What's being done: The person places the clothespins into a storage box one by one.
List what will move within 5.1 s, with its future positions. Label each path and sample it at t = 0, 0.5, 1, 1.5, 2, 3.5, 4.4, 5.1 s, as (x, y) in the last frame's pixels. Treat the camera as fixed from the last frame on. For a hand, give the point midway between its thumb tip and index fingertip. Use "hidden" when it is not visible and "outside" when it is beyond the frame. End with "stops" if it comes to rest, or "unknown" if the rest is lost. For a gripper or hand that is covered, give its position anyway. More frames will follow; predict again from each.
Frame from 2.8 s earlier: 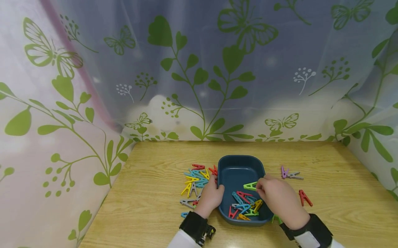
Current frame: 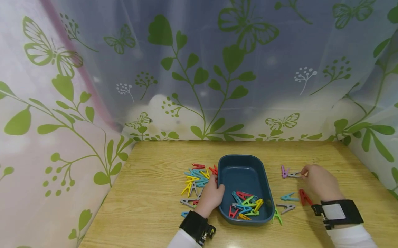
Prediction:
gray clothespin: (294, 175) (294, 175) (295, 176) (295, 176) (291, 166) (250, 191) (251, 185) (251, 185)
right hand: (297, 174) (298, 176) (299, 177) (299, 178) (294, 170) (256, 190) (256, 188) (281, 166)

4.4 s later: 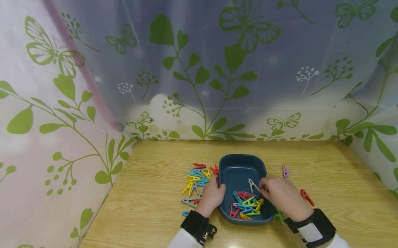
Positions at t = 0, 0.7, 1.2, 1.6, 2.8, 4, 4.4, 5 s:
purple clothespin: (285, 172) (285, 172) (285, 172) (286, 172) (273, 167) (249, 199) (248, 201) (246, 204)
right hand: (257, 187) (282, 166) (284, 169) (284, 170) (275, 165) (250, 196) stops

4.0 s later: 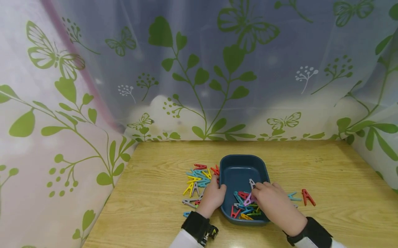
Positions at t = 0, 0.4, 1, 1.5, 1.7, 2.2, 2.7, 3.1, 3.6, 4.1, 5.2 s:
light blue clothespin: (293, 197) (293, 197) (293, 197) (293, 197) (293, 197) (289, 198) (289, 197) (289, 193) (274, 187) (256, 202) (253, 213)
right hand: (251, 196) (251, 199) (251, 199) (274, 187) (283, 190) (291, 195) (291, 196) (291, 193) (276, 189) (258, 204) (255, 211)

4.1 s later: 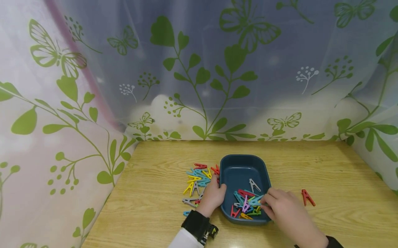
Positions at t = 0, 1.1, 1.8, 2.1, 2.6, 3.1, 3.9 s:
light blue clothespin: (256, 201) (253, 213) (257, 215) stops
red clothespin: (307, 198) (307, 198) (307, 198) (307, 198) (307, 198) (306, 197) (299, 188)
right hand: (258, 203) (255, 211) (267, 193) (291, 187) (305, 194) (305, 196) (299, 189)

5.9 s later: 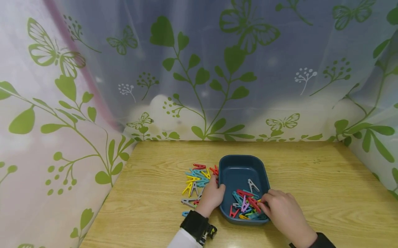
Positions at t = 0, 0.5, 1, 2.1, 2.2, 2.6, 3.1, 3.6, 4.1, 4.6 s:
red clothespin: (254, 205) (257, 205) (264, 207) stops
gray clothespin: (285, 207) (285, 207) (285, 207) (281, 207) (280, 206) (280, 206) (283, 197) (271, 185) (253, 197) (251, 201)
right hand: (257, 202) (257, 201) (272, 189) (278, 208) (278, 208) (278, 208) (280, 200) (266, 190) (251, 200) (249, 206)

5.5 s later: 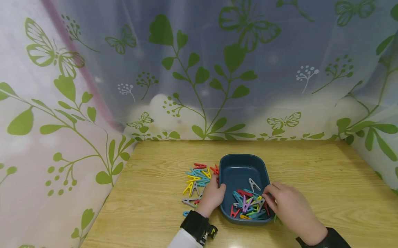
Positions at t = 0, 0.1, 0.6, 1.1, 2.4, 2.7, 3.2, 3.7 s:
light green clothespin: (276, 218) (276, 218) (276, 218) (278, 217) (278, 212) (280, 204) (282, 187) (266, 192)
right hand: (260, 193) (265, 192) (277, 206) (276, 213) (281, 207) (283, 202) (284, 190) (269, 193)

